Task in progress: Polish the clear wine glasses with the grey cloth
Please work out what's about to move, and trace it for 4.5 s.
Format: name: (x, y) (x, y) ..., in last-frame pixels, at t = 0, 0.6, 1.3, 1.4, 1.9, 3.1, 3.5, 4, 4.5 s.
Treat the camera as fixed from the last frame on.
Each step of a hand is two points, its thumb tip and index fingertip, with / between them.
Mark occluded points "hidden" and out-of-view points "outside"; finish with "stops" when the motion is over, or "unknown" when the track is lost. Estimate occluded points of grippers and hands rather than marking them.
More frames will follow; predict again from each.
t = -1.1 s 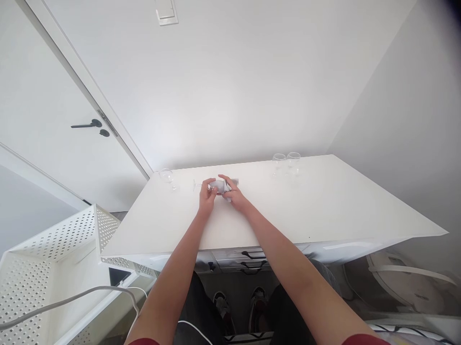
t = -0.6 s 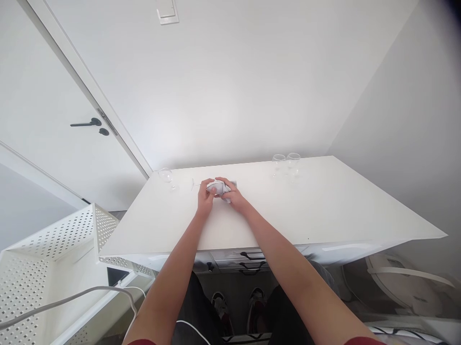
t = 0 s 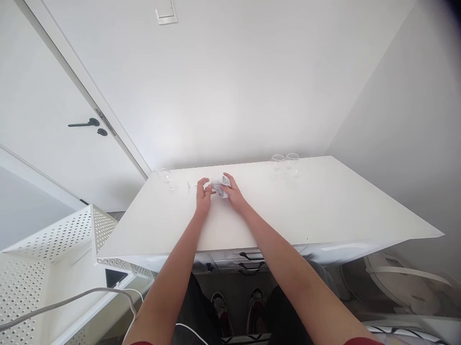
grey cloth: (221, 187) (219, 188) (240, 182) (242, 181) (241, 181) (227, 186) (225, 184) (214, 206) (225, 187)
clear wine glass: (209, 187) (211, 187) (227, 180) (234, 181) (222, 182) (224, 187) (222, 187) (214, 188) (227, 179)
left hand: (210, 185)/(209, 180) (214, 186)/(213, 181) (215, 190)/(217, 188) (207, 186)/(211, 187) (218, 189)/(218, 185) (227, 196)/(221, 200) (225, 194)/(222, 195) (209, 184)/(216, 181) (218, 188)/(220, 183)
right hand: (222, 185)/(224, 174) (222, 196)/(218, 178) (237, 178)/(243, 176) (240, 178)/(245, 176) (245, 174)/(243, 174) (231, 180)/(223, 187) (220, 184)/(224, 182) (215, 191)/(212, 194) (222, 183)/(226, 176)

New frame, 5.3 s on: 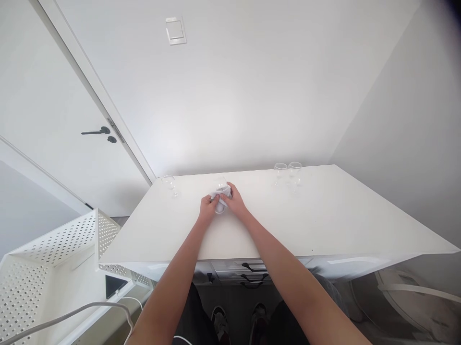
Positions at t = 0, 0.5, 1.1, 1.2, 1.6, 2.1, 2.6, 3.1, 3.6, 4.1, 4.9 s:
grey cloth: (221, 198) (221, 203) (214, 210) (216, 207) (216, 208) (232, 191) (226, 192) (230, 191) (237, 188) (234, 191) (231, 194)
clear wine glass: (223, 191) (218, 193) (213, 194) (212, 193) (212, 194) (210, 193) (211, 193) (218, 192) (220, 194) (220, 196) (209, 192)
left hand: (219, 195)/(219, 199) (212, 191)/(213, 185) (208, 190)/(212, 185) (207, 190)/(212, 185) (209, 190)/(211, 185) (211, 191)/(208, 184) (214, 193)/(206, 184) (223, 198)/(218, 187) (225, 201)/(220, 188) (227, 202)/(222, 189) (213, 191)/(204, 182)
right hand: (219, 195)/(222, 186) (219, 199)/(220, 195) (213, 201)/(213, 201) (216, 196)/(215, 202) (212, 201)/(214, 202) (241, 185)/(238, 189) (225, 193)/(226, 189) (227, 192)/(228, 190) (232, 190)/(234, 189) (230, 192)/(232, 191) (229, 197)/(227, 194)

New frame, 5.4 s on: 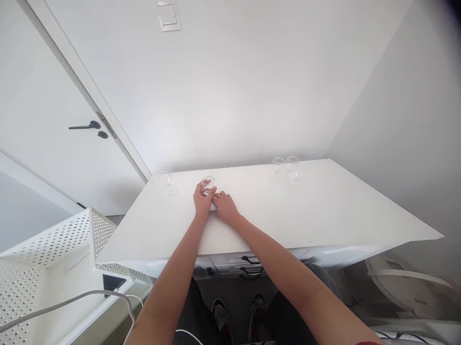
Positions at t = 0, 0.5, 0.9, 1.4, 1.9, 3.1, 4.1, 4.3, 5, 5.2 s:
grey cloth: (214, 205) (228, 202) (276, 196) (279, 195) (278, 194) (285, 194) (232, 188) (234, 187) (228, 194) (229, 192)
clear wine glass: (209, 188) (226, 182) (279, 176) stops
clear wine glass: (168, 181) (168, 181) (168, 181) (168, 181) (168, 181) (180, 180) (214, 184) (215, 185) (218, 190) (219, 189)
left hand: (216, 187)/(210, 182) (204, 185)/(208, 181) (199, 186)/(205, 188) (180, 192)/(181, 194) (166, 195)/(167, 191) (179, 181)/(178, 175) (215, 189)/(213, 181) (216, 189)/(213, 183) (219, 193)/(219, 186) (219, 193)/(218, 186)
right hand: (218, 208)/(210, 202) (234, 205)/(226, 197) (278, 200)/(271, 191) (283, 199)/(278, 190) (283, 199)/(278, 190) (287, 198)/(281, 194) (233, 188)/(234, 184) (232, 190)/(235, 187) (229, 194)/(230, 183) (230, 188)/(233, 183)

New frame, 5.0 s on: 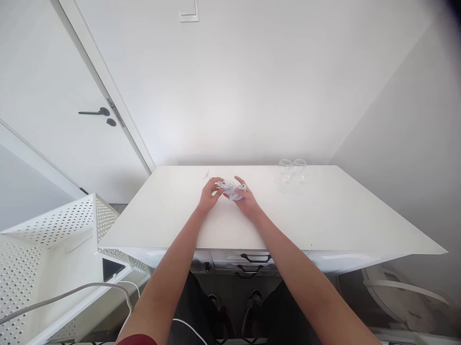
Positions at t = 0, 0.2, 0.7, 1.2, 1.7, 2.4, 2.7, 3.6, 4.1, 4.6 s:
grey cloth: (233, 191) (233, 189) (235, 189) (228, 192) (234, 188) (237, 188) (234, 190) (230, 191) (244, 186) (251, 180)
clear wine glass: (223, 186) (223, 185) (224, 187) (220, 187) (223, 184) (227, 184) (224, 187) (222, 188) (227, 184) (226, 176)
left hand: (224, 189)/(223, 182) (223, 189)/(223, 182) (225, 191)/(225, 185) (219, 184)/(220, 183) (224, 188)/(225, 179) (228, 192)/(229, 180) (226, 189)/(225, 185) (220, 182)/(220, 187) (216, 181)/(216, 180) (223, 186)/(220, 192)
right hand: (234, 191)/(235, 180) (235, 185)/(237, 181) (239, 182)/(238, 181) (224, 198)/(227, 184) (234, 187)/(236, 178) (236, 186)/(240, 180) (227, 195)/(232, 185) (225, 197)/(228, 186) (237, 185)/(242, 181) (254, 181)/(253, 177)

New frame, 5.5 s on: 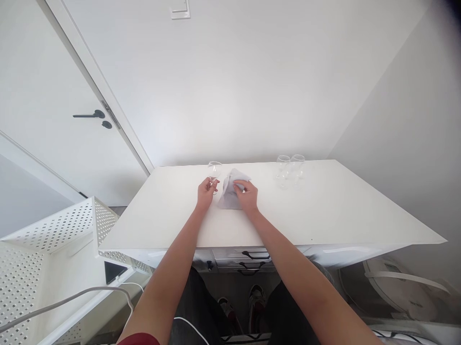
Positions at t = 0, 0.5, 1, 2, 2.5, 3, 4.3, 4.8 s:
grey cloth: (233, 190) (238, 188) (240, 192) (237, 186) (237, 193) (236, 186) (238, 199) (228, 195)
clear wine glass: (214, 173) (230, 184) (233, 187) (234, 188) (235, 188) (231, 181) (230, 183) (231, 178)
left hand: (217, 181)/(216, 186) (228, 189)/(226, 196) (229, 191)/(225, 199) (229, 197)/(226, 204) (231, 197)/(228, 203) (227, 189)/(223, 197) (229, 190)/(226, 198) (230, 197)/(230, 192)
right hand: (236, 186)/(234, 184) (243, 181)/(244, 173) (244, 177)/(230, 183) (227, 194)/(233, 179) (241, 182)/(237, 181) (238, 189)/(238, 172) (233, 185)/(230, 188) (230, 185)/(231, 183)

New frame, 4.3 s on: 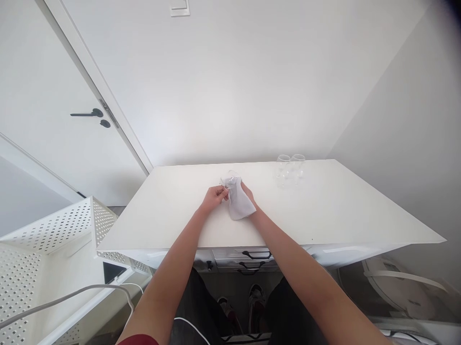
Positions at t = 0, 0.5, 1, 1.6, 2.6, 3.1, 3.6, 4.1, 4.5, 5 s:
grey cloth: (238, 198) (228, 195) (222, 199) (229, 200) (246, 183) (234, 187) (232, 192) (235, 191) (223, 207) (243, 200)
clear wine glass: (230, 183) (230, 177) (221, 180) (221, 182) (218, 181) (219, 183) (217, 181) (220, 181) (220, 185) (253, 176)
left hand: (229, 190)/(225, 198) (230, 197)/(230, 192) (224, 184)/(224, 180) (224, 186)/(224, 180) (220, 185)/(218, 175) (227, 190)/(220, 176) (224, 188)/(217, 175) (223, 185)/(217, 173) (225, 186)/(219, 174) (215, 179)/(217, 180)
right hand: (233, 185)/(230, 188) (230, 185)/(231, 183) (226, 188)/(222, 191) (226, 188)/(221, 193) (256, 179)/(252, 183) (234, 185)/(235, 184) (232, 185)/(233, 186) (235, 188)/(234, 187) (226, 205)/(217, 197) (246, 194)/(247, 188)

